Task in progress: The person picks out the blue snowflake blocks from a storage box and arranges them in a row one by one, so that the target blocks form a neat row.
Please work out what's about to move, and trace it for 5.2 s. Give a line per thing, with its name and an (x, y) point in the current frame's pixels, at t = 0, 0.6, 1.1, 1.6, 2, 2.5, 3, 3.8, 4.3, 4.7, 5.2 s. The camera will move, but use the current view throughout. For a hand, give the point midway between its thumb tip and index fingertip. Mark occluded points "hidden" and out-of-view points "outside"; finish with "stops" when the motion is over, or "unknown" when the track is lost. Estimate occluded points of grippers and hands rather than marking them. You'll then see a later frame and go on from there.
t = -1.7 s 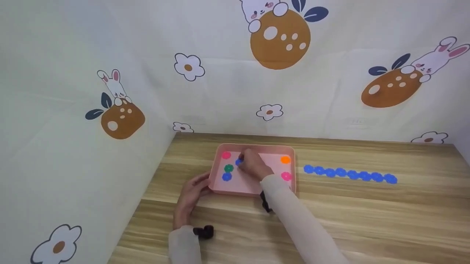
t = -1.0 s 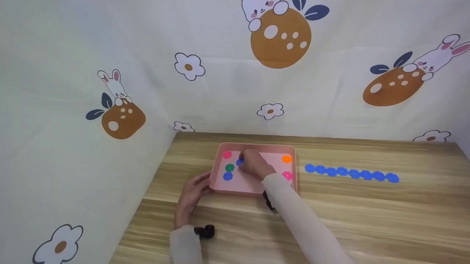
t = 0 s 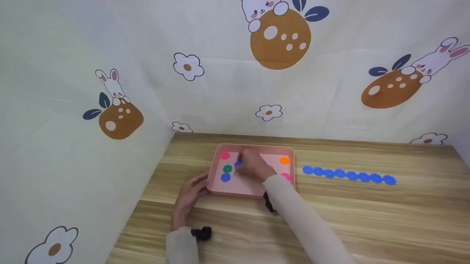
blue snowflake block: (238, 164) (244, 160) (265, 156) (302, 154) (338, 153) (383, 160) (403, 175) (403, 181) stops
right hand: (232, 167) (238, 163) (262, 161) (299, 157) (337, 157) (382, 164) (401, 178) (401, 183) (377, 154) (340, 143) (294, 143)

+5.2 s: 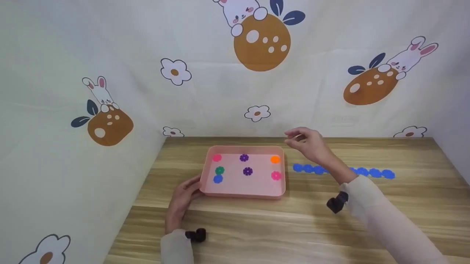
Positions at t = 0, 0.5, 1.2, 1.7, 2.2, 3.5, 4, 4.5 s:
right hand: (282, 141) (245, 146) (219, 169) (217, 178) stops

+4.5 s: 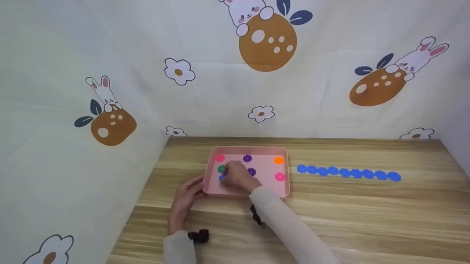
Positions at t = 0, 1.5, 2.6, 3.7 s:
blue snowflake block: (222, 178) (274, 163) (367, 161) (407, 175)
right hand: (217, 180) (272, 166) (367, 164) (408, 179)

